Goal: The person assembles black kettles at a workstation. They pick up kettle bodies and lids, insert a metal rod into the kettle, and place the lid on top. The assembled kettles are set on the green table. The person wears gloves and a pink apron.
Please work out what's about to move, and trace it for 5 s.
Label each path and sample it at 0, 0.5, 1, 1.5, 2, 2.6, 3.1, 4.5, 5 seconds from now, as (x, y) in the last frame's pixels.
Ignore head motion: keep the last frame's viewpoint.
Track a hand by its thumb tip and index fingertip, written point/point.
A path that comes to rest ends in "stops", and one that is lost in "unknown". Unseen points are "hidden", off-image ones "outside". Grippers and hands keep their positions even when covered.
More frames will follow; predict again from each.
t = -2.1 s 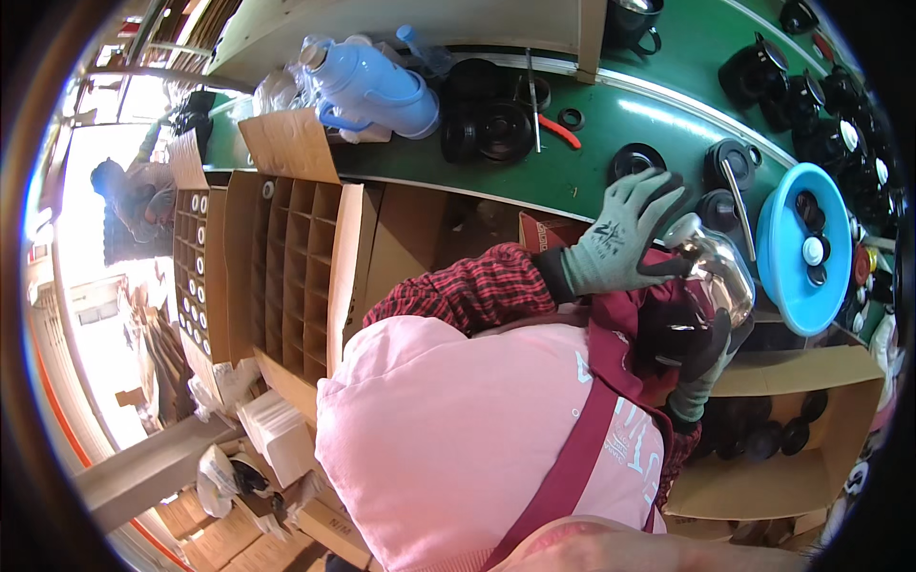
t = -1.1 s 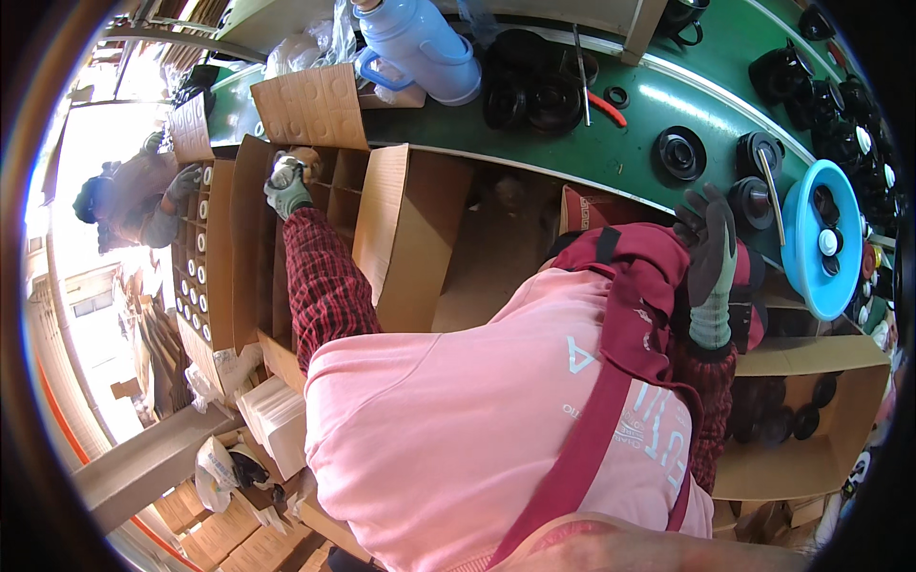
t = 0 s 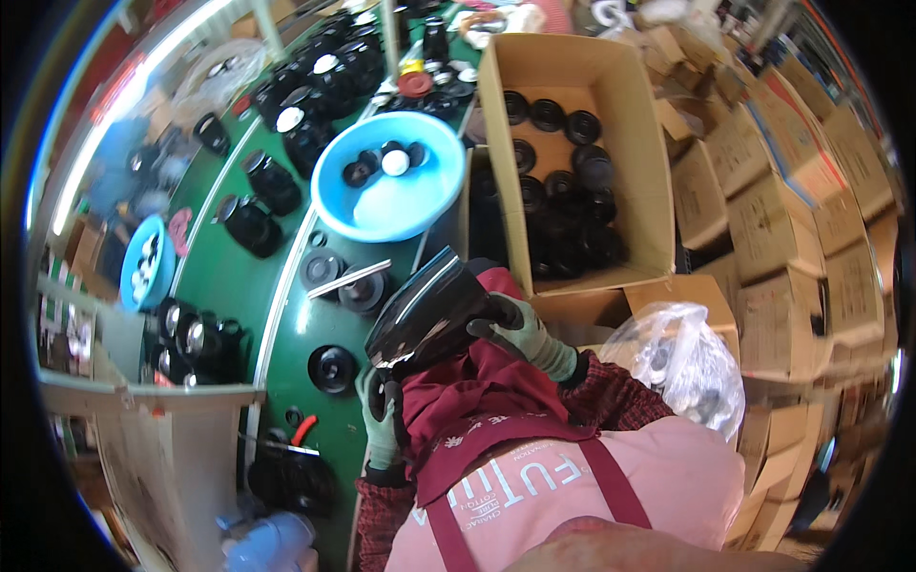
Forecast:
empty black kettle shell: (428, 312) outside hidden hidden hidden hidden hidden hidden hidden
black kettle with silver liner: (212, 340) (212, 340) (212, 340) (212, 340) (211, 320) (269, 323) (383, 376) (353, 419) (326, 441)
left hand: (391, 386)/(380, 366) outside outside (243, 336)/(210, 323) (218, 323)/(205, 320) (249, 368)/(246, 349) (357, 427)/(340, 377) (361, 431)/(355, 407) (338, 426)/(327, 402)
right hand: (475, 329)/(469, 304) (381, 387)/(360, 380) (422, 378)/(408, 374) (484, 316)/(478, 286) (427, 323)/(419, 311) (342, 325)/(306, 284) (418, 352)/(414, 337) (381, 397)/(350, 363) (336, 396)/(312, 358)

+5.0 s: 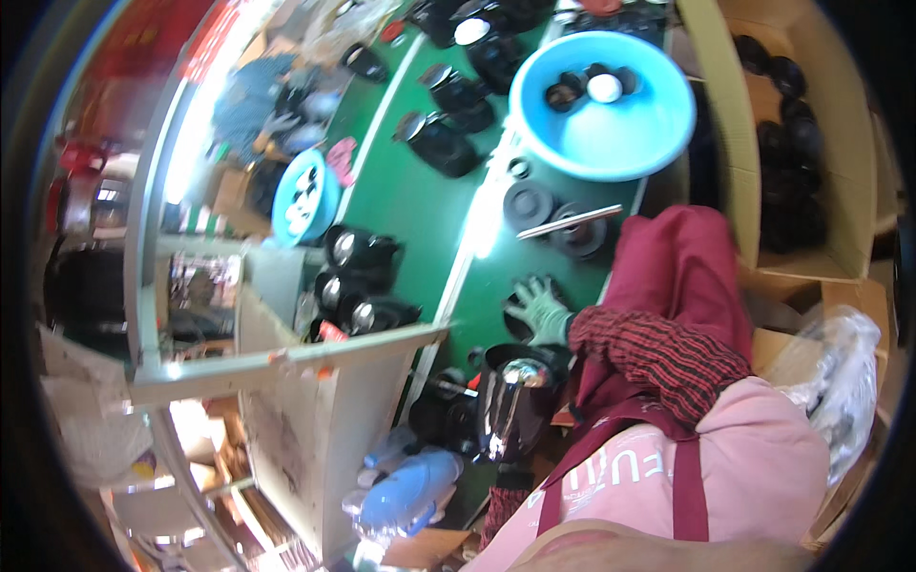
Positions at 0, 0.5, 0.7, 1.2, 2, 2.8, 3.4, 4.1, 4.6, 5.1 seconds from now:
black kettle with silver liner: (515, 400) (493, 376) (464, 387) (487, 387) (578, 337) (619, 335) (636, 337) (618, 319) (669, 312) (690, 320)
round black kettle base: (527, 310) (572, 289) (557, 312) (565, 310) (654, 294) (690, 306) (702, 302) (697, 290) hidden hidden
left hand: (534, 388)/(525, 361) (527, 365)/(512, 339) (471, 385)/(470, 348) (510, 393)/(488, 373) (549, 357)/(539, 331) (588, 345)/(573, 308) (603, 353)/(592, 309) (557, 343)/(571, 327) (639, 320)/(632, 268) (704, 371)/(687, 337)
right hand: (526, 345)/(505, 302) (562, 295)/(561, 263) (563, 288)/(572, 255) (559, 339)/(531, 299) (657, 342)/(646, 251) (686, 272)/(649, 264) (690, 291)/(666, 260) (710, 293)/(683, 243) (713, 299)/(694, 277) (736, 295)/(697, 275)

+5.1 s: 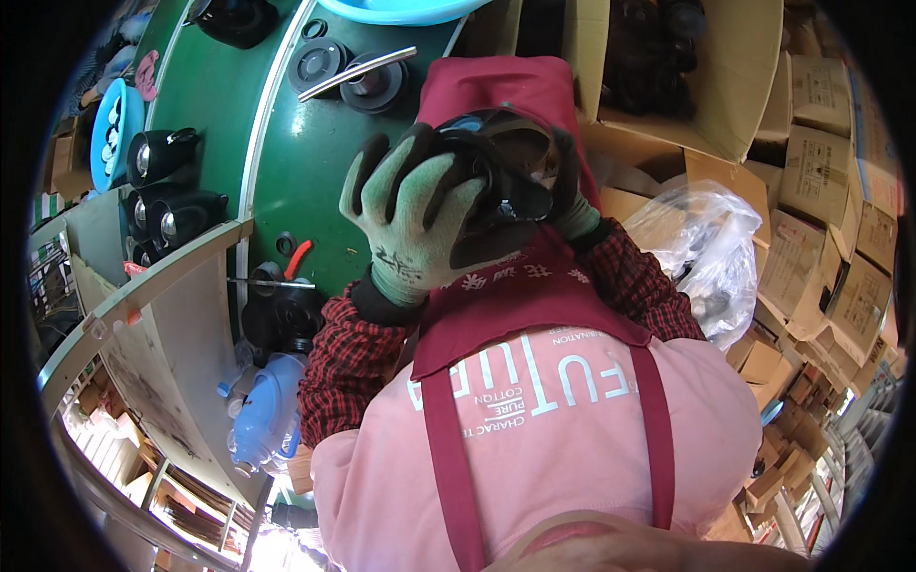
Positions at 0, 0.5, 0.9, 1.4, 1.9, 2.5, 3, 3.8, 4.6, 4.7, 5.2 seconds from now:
black kettle with silver liner: (498, 169) (487, 182) (488, 178) (530, 134) (501, 163) (517, 138) (490, 137) (489, 141) (496, 174) stops
round black kettle base: hidden hidden hidden hidden (499, 155) (504, 135) (474, 139) (473, 138) (447, 165) (446, 166) (485, 157)
metal rod T-handle tool: (358, 73) (358, 73) (358, 73) (358, 73) (350, 75) (499, 96) (482, 114) (495, 110) (419, 158) (424, 154) (477, 118)
left hand: (513, 227)/(476, 185) (516, 227)/(476, 184) (517, 239)/(422, 142) (465, 232)/(450, 171) (489, 189)/(474, 120) (483, 99)/(474, 79) (461, 96)/(474, 79) (473, 106)/(488, 94) (451, 157)/(440, 137) (438, 152)/(423, 132) (443, 142)/(466, 105)
right hand: (559, 139)/(507, 117) (531, 144)/(463, 149) (576, 138)/(485, 128) (542, 107)/(521, 67) (376, 78)/(363, 62) (510, 107)/(486, 82) (497, 145)/(478, 88) (503, 185)/(481, 186) (382, 112)/(388, 102) (384, 108)/(389, 105) (489, 142)/(498, 116)

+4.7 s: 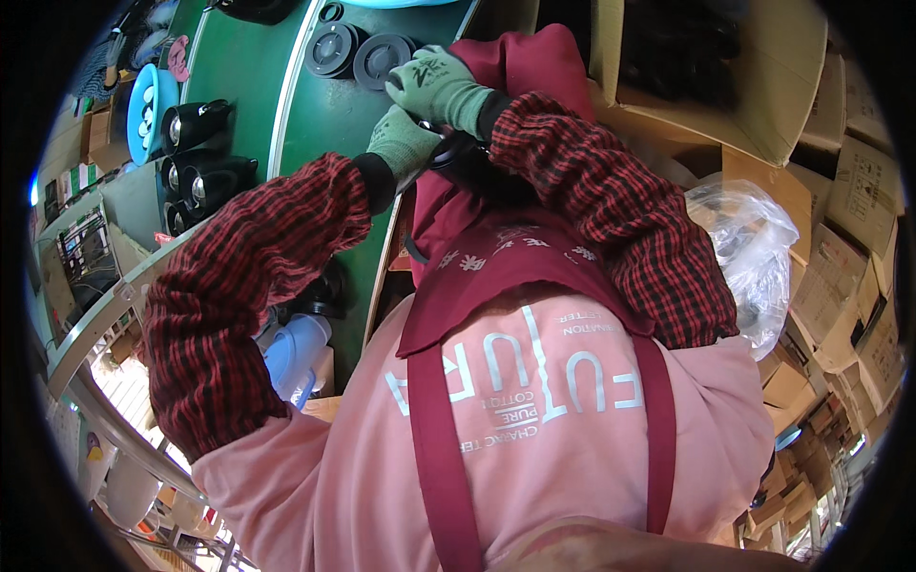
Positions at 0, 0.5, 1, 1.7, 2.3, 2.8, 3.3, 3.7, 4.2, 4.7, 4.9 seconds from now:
black kettle with silver liner: (479, 169) (479, 169) (479, 169) (479, 169) (502, 149) (507, 144) (349, 142) (325, 148) (281, 139) stops
round black kettle base: (452, 147) (483, 140) (492, 144) (501, 149) (512, 126) (525, 131) hidden hidden hidden hidden hidden
metal rod T-handle tool: (426, 136) (468, 98) (487, 100) (506, 125) (366, 53) stops
left hand: (441, 134)/(429, 113) (440, 125)/(463, 88) (459, 126)/(493, 95) (501, 103)/(534, 90) (507, 175)/(497, 102) (533, 174)/(510, 124) (369, 146)/(357, 126) (332, 170)/(300, 160) (314, 163)/(280, 145) (329, 161)/(289, 143) (327, 164)/(284, 148)
right hand: (389, 91)/(397, 87) (487, 125)/(501, 97) (522, 143)/(541, 128) (503, 168)/(516, 181) (378, 71)/(394, 53) (518, 80)/(509, 66) (407, 161)/(383, 98) (376, 166)/(362, 115) outside outside outside

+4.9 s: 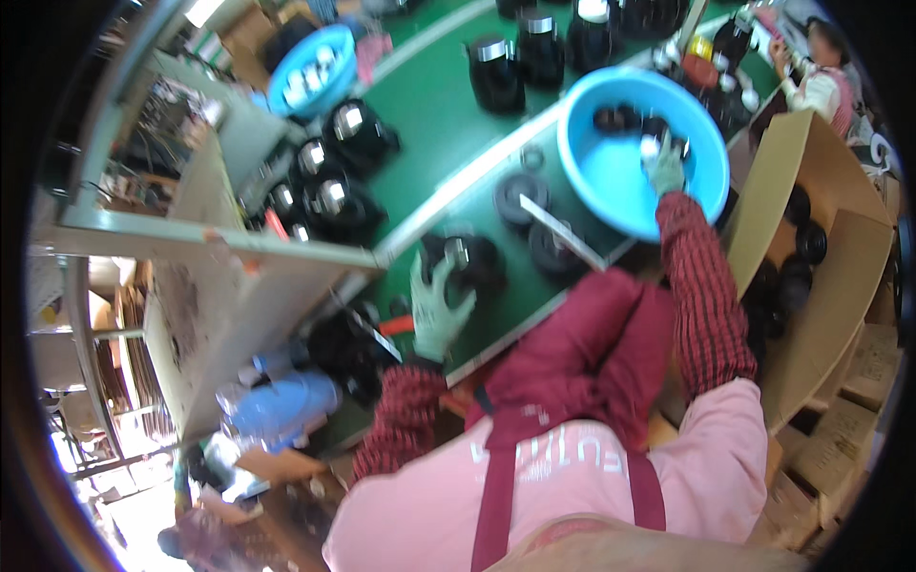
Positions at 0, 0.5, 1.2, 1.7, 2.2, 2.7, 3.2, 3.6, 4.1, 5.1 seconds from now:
black kettle with silver liner: (465, 263) (465, 263) (458, 248) (456, 244) (454, 241) (447, 242) (453, 246) (458, 246) (449, 247) (465, 105)
metal rod T-handle tool: (563, 235) (563, 235) (563, 235) (563, 235) (563, 235) (563, 235) (563, 235) (563, 235) (563, 235) (497, 263)
kettle lid with white stopper: (651, 146) (556, 241) hidden hidden hidden hidden hidden hidden hidden (444, 73)
left hand: (469, 294)/(451, 255) (523, 313)/(498, 245) (462, 264)/(439, 207) (461, 258)/(437, 218) (452, 264)/(456, 207) (444, 258)/(455, 194) (451, 263)/(444, 215) (449, 272)/(449, 216) (418, 249)/(453, 203) (514, 267)/(501, 250)
right hand: (644, 152)/(664, 128) (585, 237)/(565, 245) (465, 289)/(484, 244) (469, 272)/(484, 239) (469, 271)/(483, 233) (468, 271)/(482, 235) (472, 272)/(484, 237) (487, 268)/(487, 235) (492, 273)/(499, 230) (520, 291)/(530, 270)

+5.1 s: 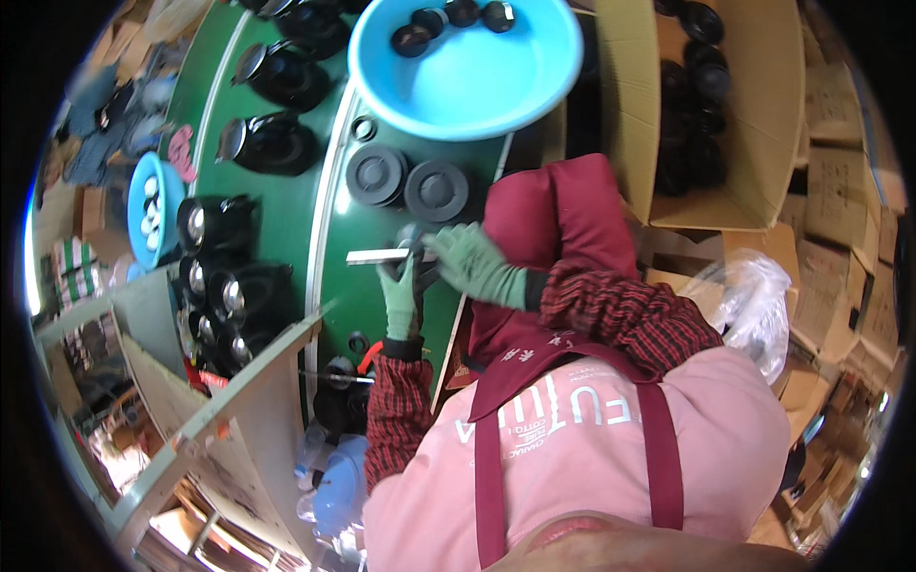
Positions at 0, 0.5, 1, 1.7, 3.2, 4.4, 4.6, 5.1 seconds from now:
metal rod T-handle tool: (398, 256) (398, 224) (418, 218) stops
stack of round black kettle bases: hidden hidden hidden (680, 161) (533, 181) (432, 187) stops
left hand: (413, 249)/(395, 239) (412, 228)/(406, 214) (476, 233)/(462, 208) (670, 181)/(630, 147) (530, 211)/(478, 171) (430, 219)/(392, 206) (420, 217)/(381, 206) (533, 209)/(537, 184)
right hand: (437, 263)/(430, 239) (543, 163)/(542, 136) (682, 149)/(704, 141) (701, 159)/(721, 155) (568, 180)/(567, 132) (663, 119)/(683, 118) (675, 131)/(707, 158) (666, 137)/(692, 138)

